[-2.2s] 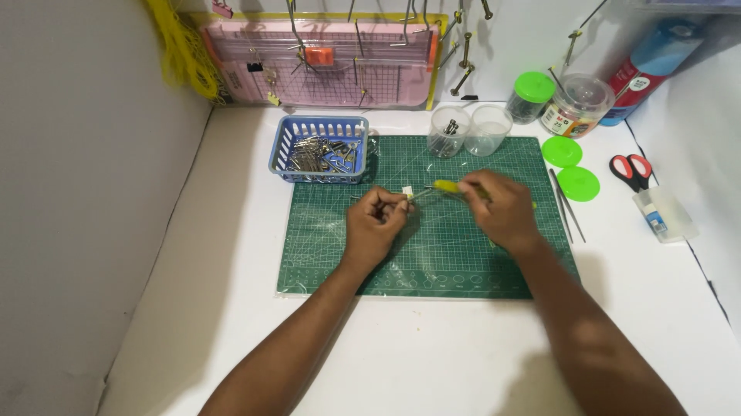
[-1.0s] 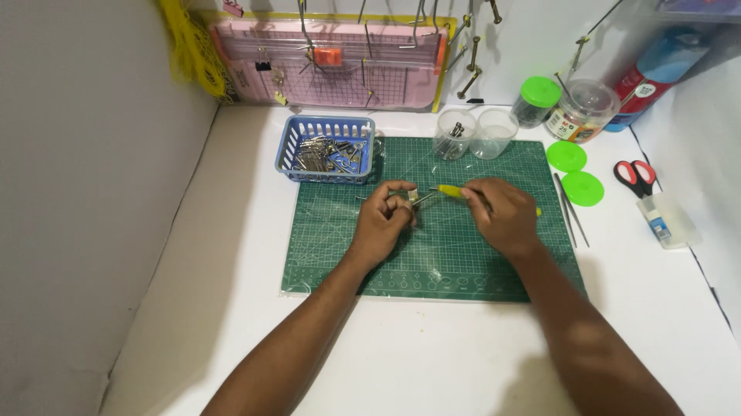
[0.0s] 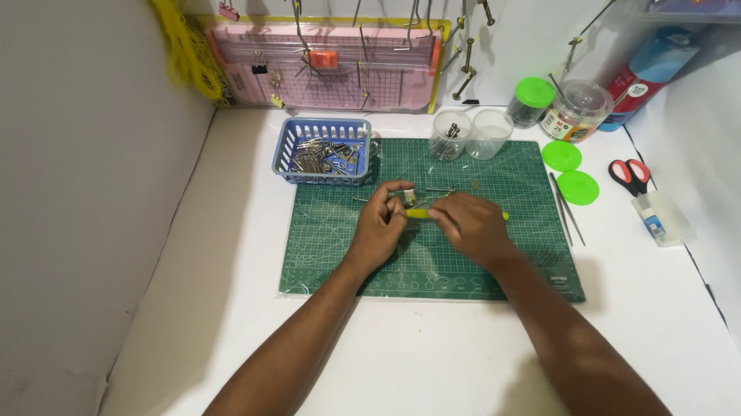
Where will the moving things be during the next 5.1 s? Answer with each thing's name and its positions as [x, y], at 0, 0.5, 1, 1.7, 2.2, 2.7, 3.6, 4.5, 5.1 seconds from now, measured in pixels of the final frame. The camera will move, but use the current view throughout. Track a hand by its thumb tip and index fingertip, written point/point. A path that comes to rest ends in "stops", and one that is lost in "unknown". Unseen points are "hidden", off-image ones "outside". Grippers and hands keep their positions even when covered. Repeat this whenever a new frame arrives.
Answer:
yellow toothbrush: [456, 214] [477, 202] [476, 204] [468, 197] [478, 195] [484, 190] [475, 195] [481, 191] [481, 196]
thin metal hex key: [413, 208] [414, 207] [414, 203] [424, 203] [430, 201] [422, 197] [414, 196] stops
left hand: [402, 213]/[411, 187] [409, 219]/[408, 176] [409, 214]/[405, 171] [422, 209]/[418, 167] [426, 212]/[424, 204] [415, 209]/[408, 202] [413, 207]/[406, 201] [416, 202]/[407, 196] [416, 199]/[407, 196]
right hand: [431, 212]/[436, 209] [457, 193]/[459, 189] [457, 196]/[461, 194] [442, 199]/[442, 195] [449, 197]/[450, 190] [463, 185]/[465, 171] [452, 192]/[459, 181] [455, 188]/[459, 178] [450, 194]/[458, 183]

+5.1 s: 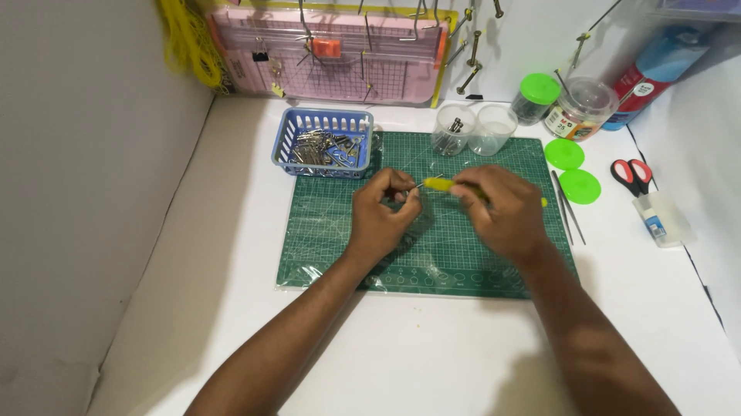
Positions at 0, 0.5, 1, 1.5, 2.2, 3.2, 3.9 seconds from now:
thin metal hex key: [412, 188] [418, 190] [428, 194] [420, 192] stops
left hand: [417, 194]/[409, 190] [419, 200]/[412, 194] [424, 208]/[415, 208] [416, 203]/[406, 204] stops

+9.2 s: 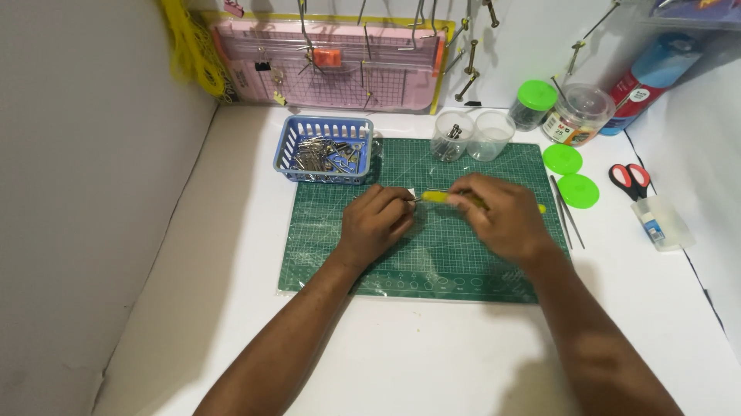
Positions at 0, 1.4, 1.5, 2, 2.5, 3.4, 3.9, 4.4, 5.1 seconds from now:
yellow toothbrush: [482, 202] [485, 197] [492, 194] [482, 199] [472, 200] [489, 197] [494, 191] [473, 207] [481, 201]
thin metal hex key: [417, 200] [417, 196] [417, 195] [417, 199] [416, 200] [416, 197] [420, 199] [425, 205] [432, 203]
left hand: [412, 212]/[404, 211] [412, 207]/[404, 203] [411, 206]/[403, 202] [414, 210]/[407, 205] [417, 211]/[409, 205] [413, 206]/[407, 201] [411, 205]/[406, 202] [416, 210]/[411, 207] [430, 225]/[422, 195]
right hand: [450, 200]/[454, 190] [450, 196]/[457, 186] [460, 192]/[465, 181] [450, 197]/[455, 185] [442, 198]/[446, 189] [457, 194]/[462, 184] [464, 189]/[472, 175] [440, 214]/[443, 196] [452, 200]/[451, 203]

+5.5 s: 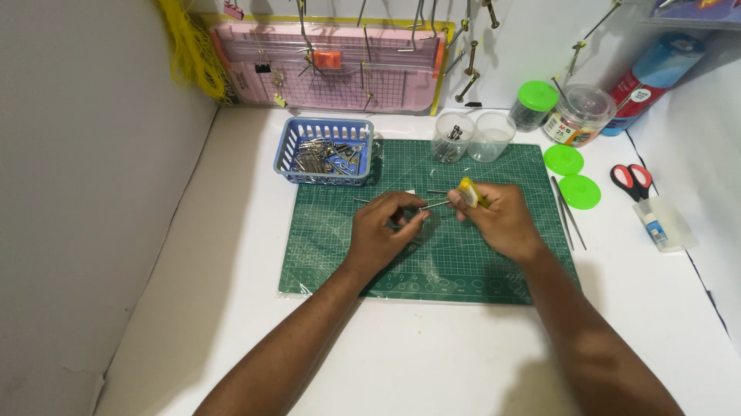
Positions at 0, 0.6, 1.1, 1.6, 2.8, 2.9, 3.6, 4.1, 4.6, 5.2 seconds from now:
yellow toothbrush: [482, 201] [483, 198] [463, 199] [470, 205] [478, 201] [489, 198] [486, 198] [485, 198] [474, 204] [498, 194]
thin metal hex key: [434, 206] [439, 208] [416, 195] [424, 197] stops
left hand: [426, 218]/[423, 203] [431, 223]/[428, 213] [416, 205]/[413, 200] [418, 207]/[416, 201] [409, 202]/[411, 197] [409, 200]/[410, 197] [409, 200]/[410, 200] [410, 198]/[412, 200] [410, 196]/[411, 203] [404, 193]/[408, 200]
right hand: [452, 197]/[452, 207] [454, 190]/[456, 213] [457, 190]/[454, 182] [445, 204]/[450, 194] [452, 199]/[457, 190] [461, 193]/[468, 185] [458, 194]/[462, 185] [458, 193]/[464, 186] [448, 201]/[452, 193] [471, 187]/[478, 181]

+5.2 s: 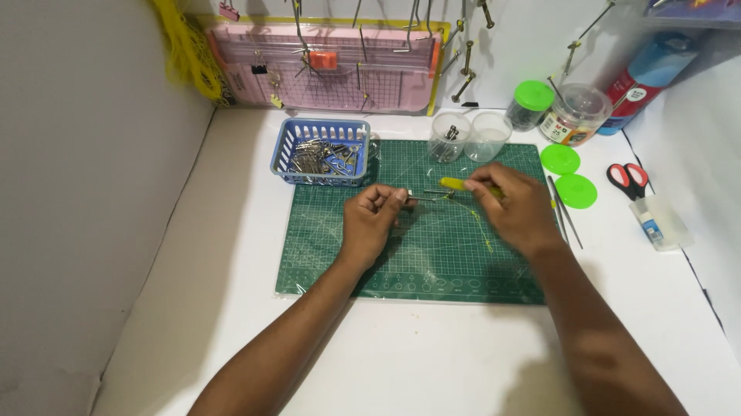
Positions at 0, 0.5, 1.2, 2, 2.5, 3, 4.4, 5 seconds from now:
yellow toothbrush: [494, 192] [482, 198] [489, 194] [486, 195] [502, 201] [528, 195] [530, 220] [530, 220]
thin metal hex key: [417, 199] [414, 198] [416, 195] [415, 198] [403, 188] [414, 188] [440, 230] [446, 232]
left hand: [401, 192]/[405, 199] [401, 190]/[405, 196] [403, 191]/[406, 198] [410, 202]/[410, 199] [399, 196]/[395, 190] [408, 200]/[404, 192] [434, 230]/[431, 226] [434, 230]/[431, 227]
right hand: [468, 185]/[475, 179] [451, 197]/[457, 188] [456, 192]/[463, 186] [455, 193]/[462, 184] [472, 201]/[477, 194] [510, 189]/[510, 174] [452, 230]/[445, 244] [439, 240]/[440, 230]

